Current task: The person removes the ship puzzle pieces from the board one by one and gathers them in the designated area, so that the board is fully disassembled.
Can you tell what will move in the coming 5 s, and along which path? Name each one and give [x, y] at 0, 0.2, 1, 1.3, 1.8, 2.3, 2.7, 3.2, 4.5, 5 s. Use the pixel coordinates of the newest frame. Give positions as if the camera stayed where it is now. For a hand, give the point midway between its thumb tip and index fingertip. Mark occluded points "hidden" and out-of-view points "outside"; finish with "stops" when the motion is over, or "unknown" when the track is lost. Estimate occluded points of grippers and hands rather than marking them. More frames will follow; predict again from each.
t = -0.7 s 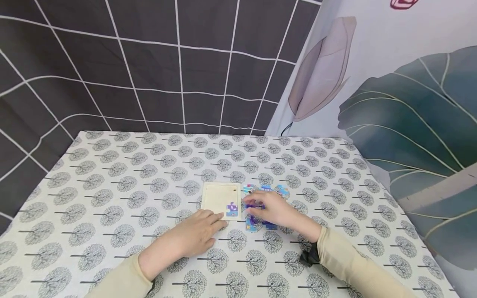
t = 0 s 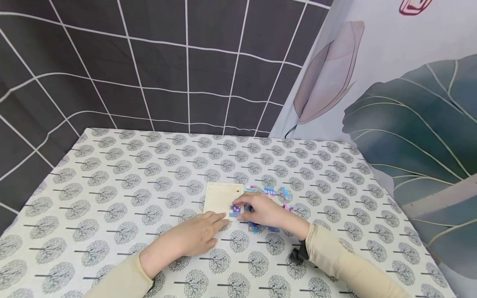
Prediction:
blue and purple corner puzzle piece: [235, 211] [235, 211] [234, 211] [233, 210] [234, 210] [234, 210] [234, 209] [235, 209] [253, 209] [262, 216]
right hand: [237, 212] [237, 211] [237, 212] [236, 213] [236, 212] [236, 212] [236, 212] [236, 213] [255, 207] [266, 214]

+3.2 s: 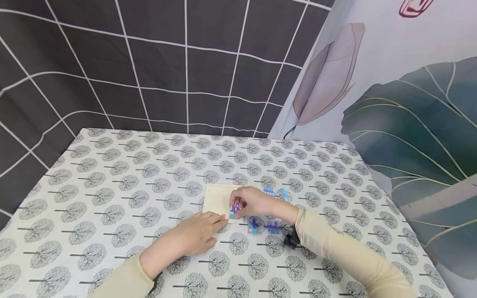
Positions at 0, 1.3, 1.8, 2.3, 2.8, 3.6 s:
blue and purple corner puzzle piece: [234, 211] [253, 211] [262, 218] [273, 220] [280, 224] [291, 228]
right hand: [236, 215] [255, 209] [265, 216] [274, 219] [282, 223] [294, 225]

